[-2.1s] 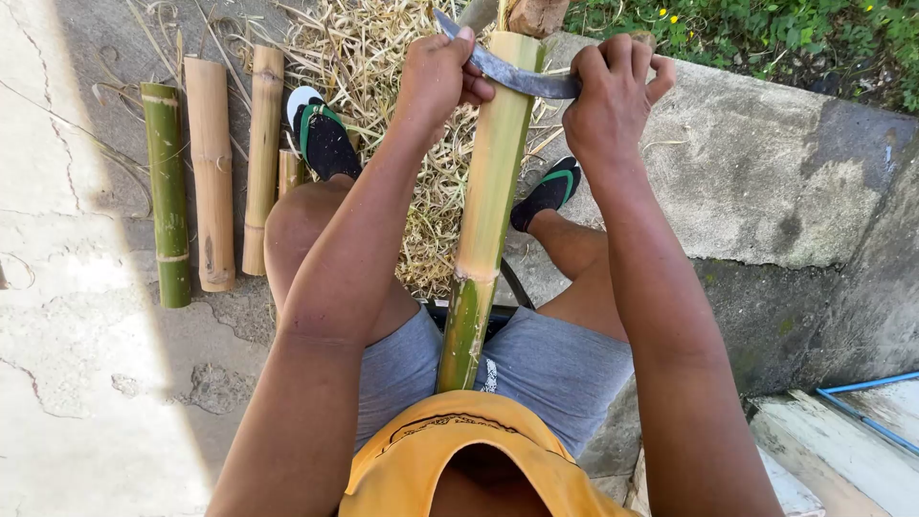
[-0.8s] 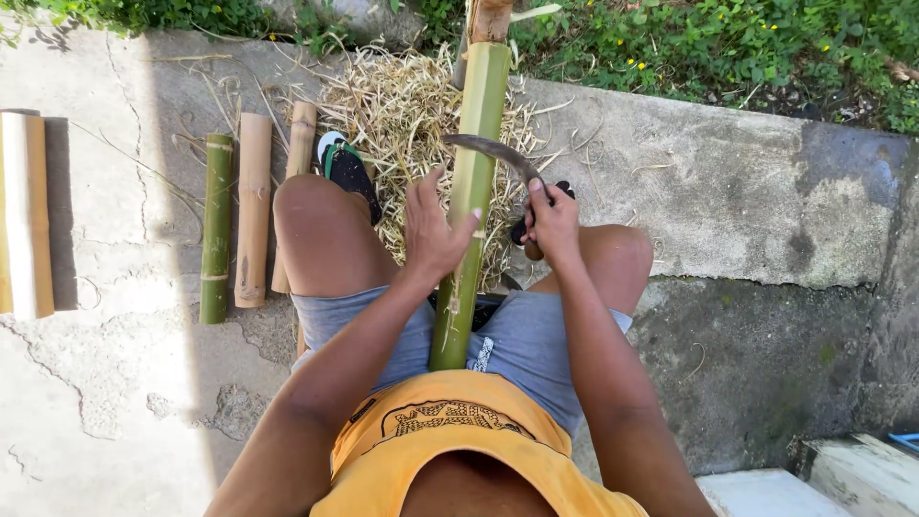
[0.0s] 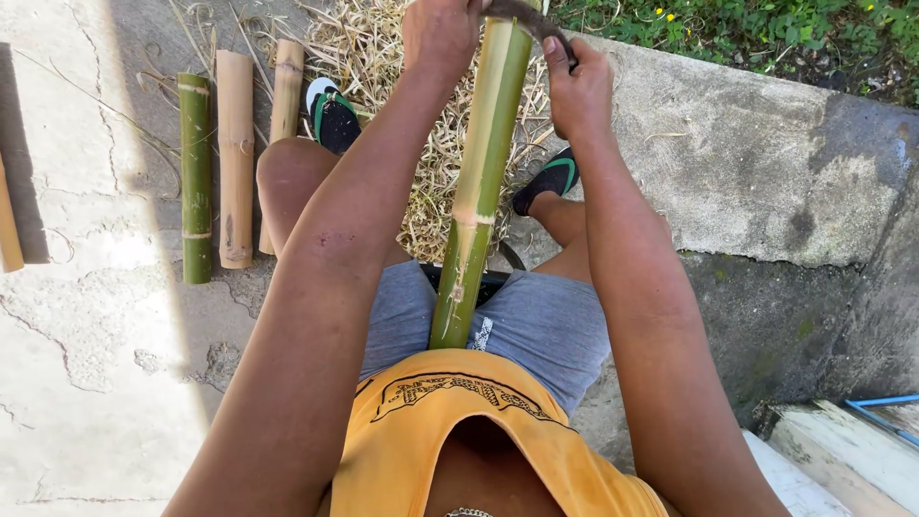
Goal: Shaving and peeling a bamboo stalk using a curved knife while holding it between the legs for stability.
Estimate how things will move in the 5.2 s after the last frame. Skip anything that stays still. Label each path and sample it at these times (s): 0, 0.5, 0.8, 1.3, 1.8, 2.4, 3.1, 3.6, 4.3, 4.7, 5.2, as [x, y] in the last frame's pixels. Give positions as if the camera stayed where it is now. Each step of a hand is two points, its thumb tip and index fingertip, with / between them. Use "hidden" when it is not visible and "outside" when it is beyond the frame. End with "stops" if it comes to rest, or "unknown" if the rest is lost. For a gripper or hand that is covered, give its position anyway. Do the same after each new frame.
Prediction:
curved knife with dark handle: [533, 20] [511, 159] [489, 248] [513, 102] [485, 239] [524, 30] [520, 70] [486, 232] [526, 11] [525, 53] [505, 123]
left hand: outside [463, 135]/[458, 140] [446, 231]/[437, 236] [467, 76]/[464, 78] [437, 227]/[431, 231] [476, 0]/[472, 1] [469, 43]/[467, 45] [440, 223]/[437, 226] outside/[461, 4] [475, 25]/[472, 25] [463, 97]/[457, 100]
right hand: [548, 39]/[557, 72] [521, 171]/[528, 183] [503, 261]/[507, 268] [525, 115]/[536, 139] [505, 247]/[514, 254] [537, 46]/[536, 74] [531, 86]/[537, 111] [501, 246]/[508, 260] [541, 29]/[538, 61] [535, 68]/[534, 94] [516, 141]/[516, 160]

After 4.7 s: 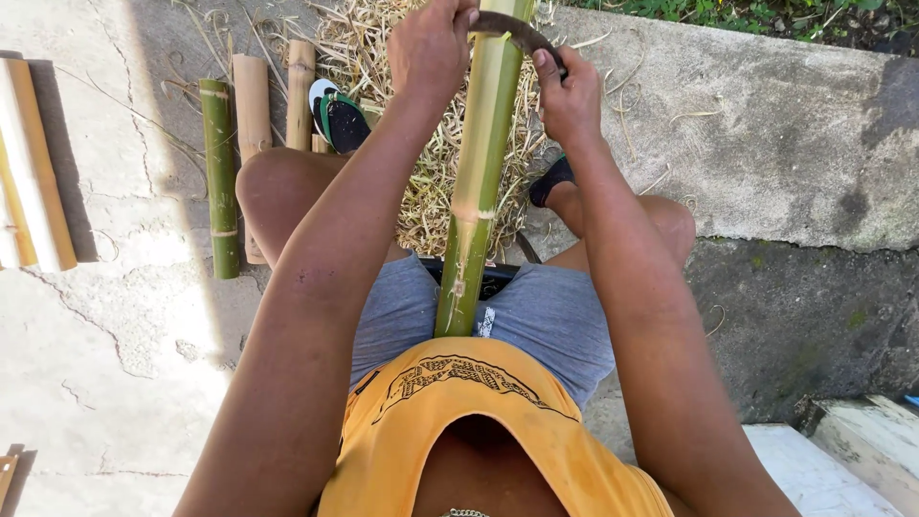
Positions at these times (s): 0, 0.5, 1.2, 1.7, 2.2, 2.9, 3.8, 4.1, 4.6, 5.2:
curved knife with dark handle: [526, 33] [508, 110] [488, 253] [520, 59] outside [509, 107] [507, 173] [491, 252] [586, 217] [692, 174]
left hand: [470, 9]/[467, 8] [461, 86]/[456, 90] [440, 234]/[434, 237] [468, 31]/[462, 38] unknown
right hand: [536, 48]/[540, 76] [520, 128]/[523, 147] [508, 245]/[517, 257] [530, 74]/[528, 97] [534, 17]/[532, 43] [520, 126]/[515, 140] [519, 187]/[520, 204] [508, 257]/[510, 255] [681, 192]/[638, 213] [644, 228]/[639, 221]

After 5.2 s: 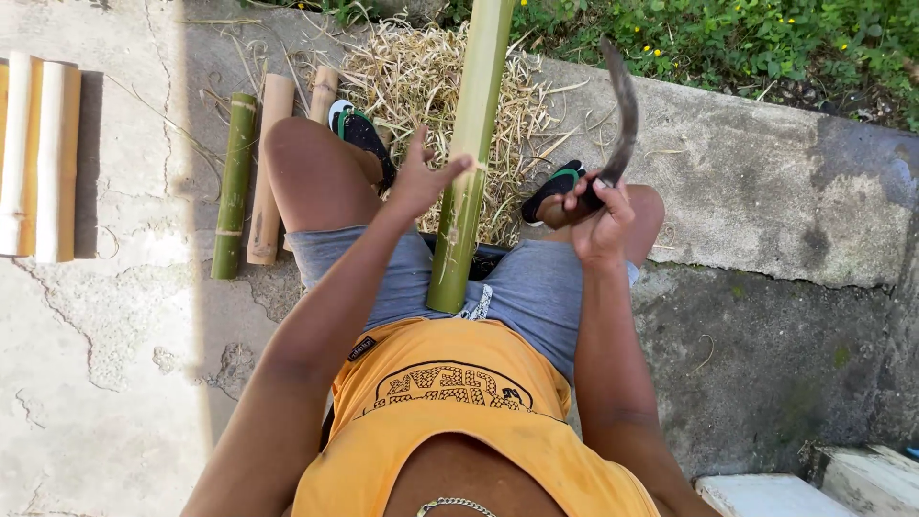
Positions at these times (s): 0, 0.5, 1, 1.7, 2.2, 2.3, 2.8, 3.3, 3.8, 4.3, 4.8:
curved knife with dark handle: [627, 132] [553, 105] [516, 91] [519, 46] [516, 60] [519, 53] [515, 74] [517, 63] [516, 41] [516, 62] [525, 40]
long, partly peeled green bamboo stalk: [471, 148] [480, 160] [490, 166] stops
left hand: [465, 158]/[424, 126] [497, 187]/[461, 147] [478, 45]/[474, 67] [469, 10]/[478, 31] [468, 26]/[479, 44] [470, 19]/[480, 37] [469, 44]/[478, 61] [469, 28]/[480, 44] [467, 17]/[477, 34] [466, 35]/[476, 49] [474, 2]/[484, 20]
right hand: [599, 179]/[595, 177] [555, 151]/[571, 135] [546, 109]/[544, 92] [556, 52]/[546, 45] [558, 65]/[548, 60] [562, 53]/[550, 50] [558, 76]/[548, 70] [561, 58]/[552, 57] [558, 37]/[551, 38] [562, 62]/[552, 61] [560, 50]/[551, 41]

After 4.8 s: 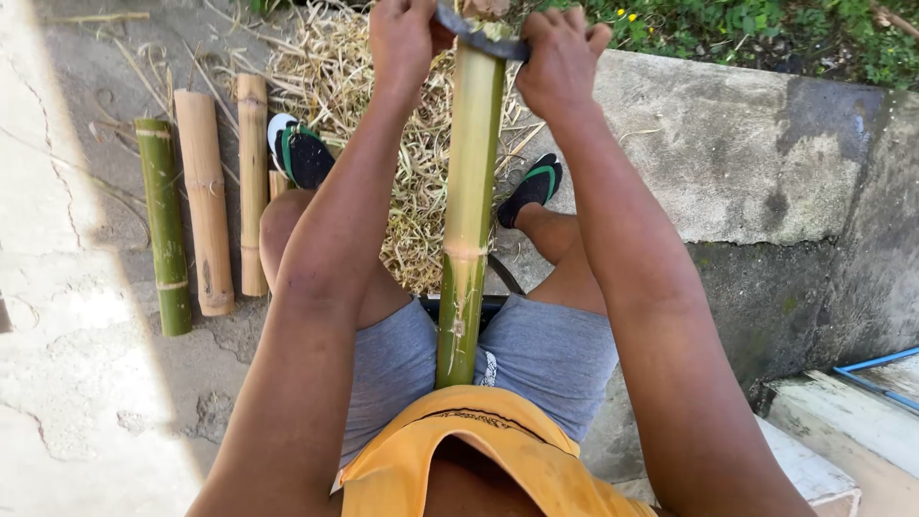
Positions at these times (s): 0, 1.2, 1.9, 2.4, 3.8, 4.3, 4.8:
curved knife with dark handle: [495, 47] [494, 23] [546, 65] [517, 64] [495, 146] [485, 202] [501, 35]
left hand: outside/[442, 21] outside/[444, 10] [485, 199]/[463, 168] [470, 46]/[456, 43] [448, 131]/[442, 139] [444, 198]/[428, 204] [433, 37]/[427, 53]
right hand: [536, 58]/[526, 48] [529, 30]/[519, 16] [557, 119]/[552, 108] [533, 82]/[532, 110] [511, 161]/[527, 180] [505, 217]/[516, 235] [507, 44]/[524, 71]

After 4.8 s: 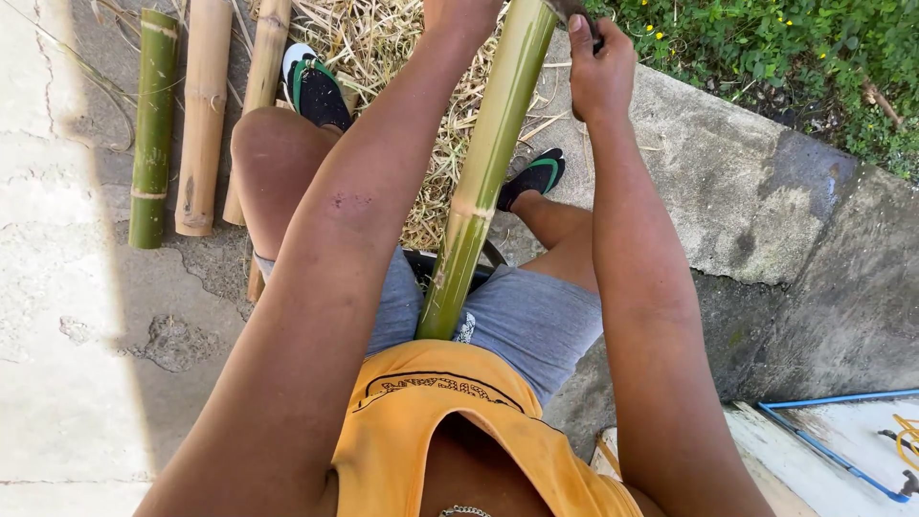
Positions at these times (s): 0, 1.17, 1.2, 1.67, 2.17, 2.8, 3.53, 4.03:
curved knife with dark handle: [566, 7] [502, 209] [496, 219] [536, 95] [549, 25] [492, 218] [544, 23] [578, 13]
left hand: outside/[482, 6] [461, 198]/[448, 200] [455, 211]/[442, 213] [489, 70]/[476, 77] unknown
right hand: [575, 17]/[580, 51] [518, 226]/[526, 241] [515, 234]/[523, 252] [547, 114]/[555, 140] [564, 43]/[577, 73] [505, 237]/[511, 252] [555, 40]/[552, 73] outside/[565, 18]

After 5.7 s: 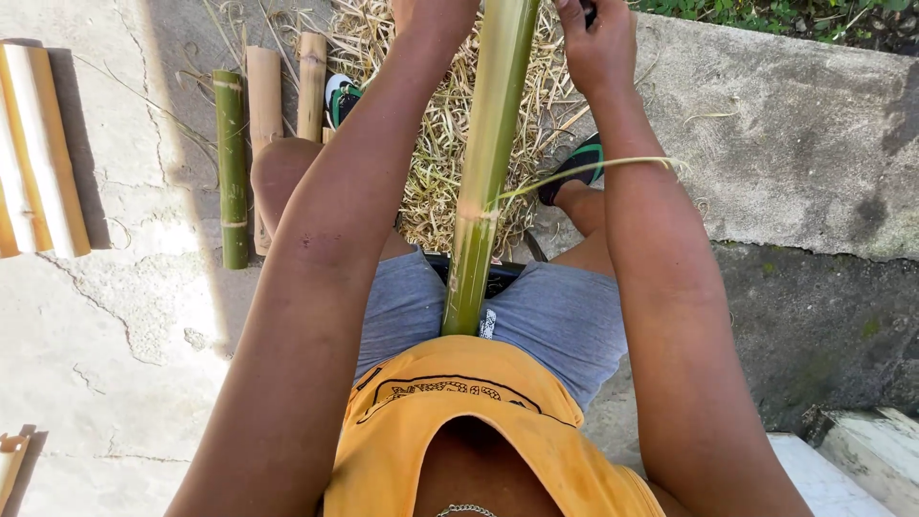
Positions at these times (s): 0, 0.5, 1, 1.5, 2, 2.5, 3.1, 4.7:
curved knife with dark handle: [582, 6] [538, 26] [511, 194] [518, 169] [513, 195] [499, 268] [500, 245] outside
left hand: outside/[451, 2] [474, 12]/[462, 19] [465, 181]/[452, 186] [465, 169]/[457, 173] [461, 184]/[451, 190] [452, 258]/[440, 262] [450, 236]/[441, 243] outside
right hand: outside [549, 41]/[568, 62] [527, 203]/[543, 216] [532, 190]/[548, 208] [526, 205]/[545, 220] [514, 269]/[527, 274] [514, 255]/[531, 263] outside/[590, 23]

